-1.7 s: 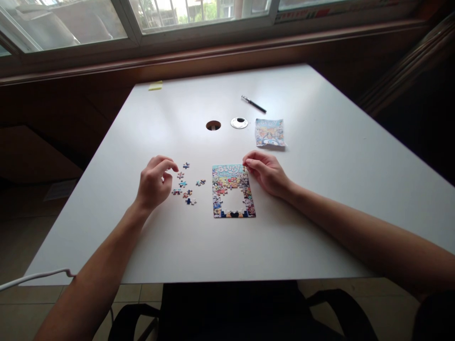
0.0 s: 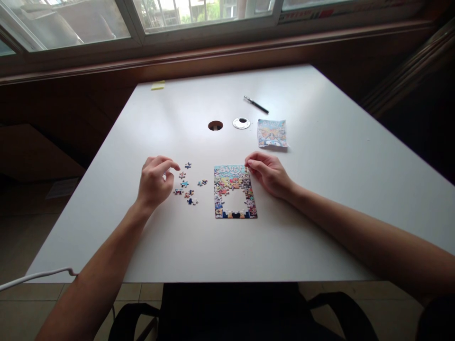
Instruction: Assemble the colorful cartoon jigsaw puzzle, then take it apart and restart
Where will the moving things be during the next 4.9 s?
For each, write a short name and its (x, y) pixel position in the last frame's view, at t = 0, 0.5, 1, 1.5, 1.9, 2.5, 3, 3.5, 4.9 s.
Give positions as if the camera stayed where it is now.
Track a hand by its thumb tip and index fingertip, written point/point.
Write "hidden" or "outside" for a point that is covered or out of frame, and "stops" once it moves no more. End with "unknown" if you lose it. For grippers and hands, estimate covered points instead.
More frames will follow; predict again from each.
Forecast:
dark multicolored jigsaw piece: hidden hidden hidden (169, 178) (169, 178) (169, 178) (169, 178) (169, 178) (219, 197)
left hand: (167, 172)/(179, 171) (168, 182)/(172, 183) (163, 179)/(168, 182) (159, 175)/(165, 179) (160, 176)/(165, 179) (153, 172)/(161, 175) (150, 171)/(160, 171) (167, 178)/(173, 176) (215, 200)/(212, 196)
right hand: (248, 162)/(246, 166) (248, 162)/(246, 166) (247, 162)/(247, 166) (247, 162)/(247, 167) (247, 163)/(246, 167) (248, 163)/(247, 166) (247, 162)/(246, 167) (247, 163)/(247, 167) (227, 199)/(227, 199)

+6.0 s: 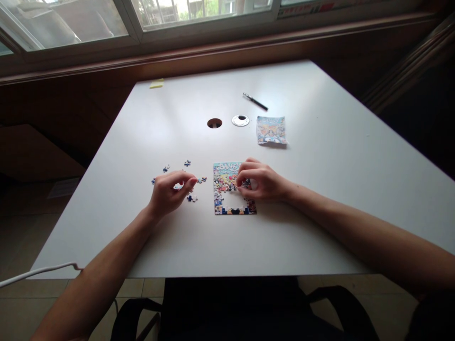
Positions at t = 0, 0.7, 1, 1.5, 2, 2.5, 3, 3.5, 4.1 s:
left hand: (196, 181)/(195, 185) (196, 182)/(194, 186) (196, 181)/(195, 186) (196, 182)/(196, 185) (190, 175)/(191, 180) (180, 166)/(181, 174) (180, 167)/(182, 175) (180, 167)/(182, 175) (176, 164)/(179, 170)
right hand: (241, 188)/(242, 190) (242, 187)/(240, 187) (242, 188)/(236, 188) (240, 185)/(233, 189) (247, 175)/(238, 182) (245, 179)/(236, 184) (252, 171)/(249, 169) stops

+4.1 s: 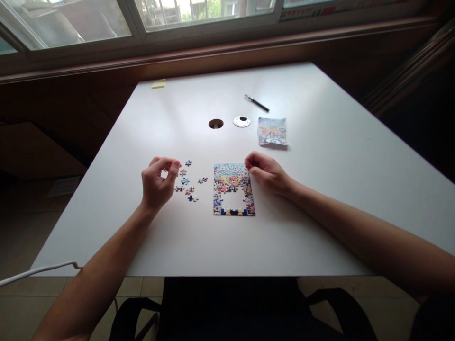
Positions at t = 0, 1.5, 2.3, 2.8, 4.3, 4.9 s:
pink and orange jigsaw piece: (183, 172) (189, 171) (223, 189) (243, 187) (241, 190) (242, 191)
left hand: (177, 163)/(180, 169) (188, 174)/(189, 173) (218, 191)/(219, 188) (208, 186)/(201, 185) (202, 182)/(199, 187) (197, 178)/(194, 182)
right hand: (252, 171)/(249, 169) (249, 173)/(246, 172) (228, 192)/(228, 190) (247, 190)/(248, 187) (244, 190)/(248, 194) (255, 163)/(252, 171)

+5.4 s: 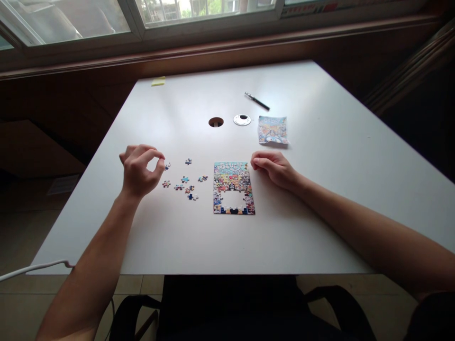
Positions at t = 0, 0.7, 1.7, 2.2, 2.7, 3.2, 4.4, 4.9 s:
orange and black jigsaw piece: (190, 189) (190, 189) (192, 187) (218, 195) (229, 190) (228, 192) stops
left hand: (161, 161)/(162, 163) (183, 184)/(181, 184) (192, 186)/(192, 187) (216, 197)/(218, 196) (204, 182)/(204, 181) (200, 178)/(201, 181) (200, 177)/(200, 181) (161, 156)/(162, 162)
right hand: (254, 161)/(257, 171) (254, 162)/(257, 172) (243, 183)/(244, 185) (228, 196)/(224, 193) (234, 191)/(233, 192) (231, 192)/(232, 194) (234, 193)/(226, 194) (253, 164)/(254, 165)

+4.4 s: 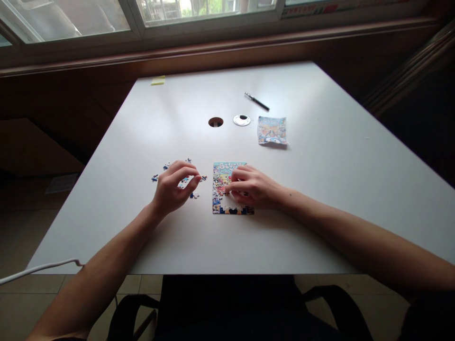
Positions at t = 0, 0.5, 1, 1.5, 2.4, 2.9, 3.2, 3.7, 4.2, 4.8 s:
reddish patterned jigsaw piece: (166, 183) (166, 183) (166, 183) (166, 183) (166, 183) (212, 186) (219, 192) (222, 194) (233, 194) (232, 194)
left hand: (199, 177)/(199, 181) (161, 156)/(161, 161) (162, 156)/(162, 159) (151, 154)/(160, 153) (165, 183)/(169, 183) (207, 190)/(210, 186) (215, 199)/(215, 193) (215, 199)/(216, 190) (205, 187)/(203, 185) (205, 187)/(202, 188)
right hand: (233, 193)/(226, 194) (252, 164)/(253, 165) (251, 164)/(253, 165) (251, 164)/(253, 165) (251, 163)/(253, 165) (241, 181)/(242, 181) (224, 196)/(225, 191) (228, 192)/(227, 189) (237, 195)/(237, 191) (238, 195)/(237, 191)

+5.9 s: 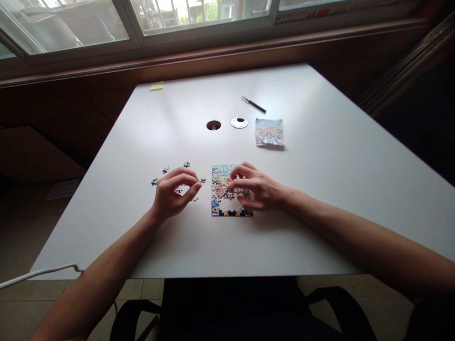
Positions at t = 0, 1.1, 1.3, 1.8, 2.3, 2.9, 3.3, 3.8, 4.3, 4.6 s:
left hand: (201, 187)/(198, 189) (150, 169)/(158, 169) (148, 169)/(156, 170) (147, 171)/(157, 171) (143, 170)/(156, 168) (150, 177)/(152, 178) (174, 189)/(175, 187) (175, 189)/(176, 189) (153, 173)/(161, 176) (162, 175)/(167, 176)
right hand: (239, 198)/(232, 197) (276, 148)/(275, 154) (275, 147)/(274, 153) (273, 144)/(272, 153) (273, 145)/(272, 153) stops

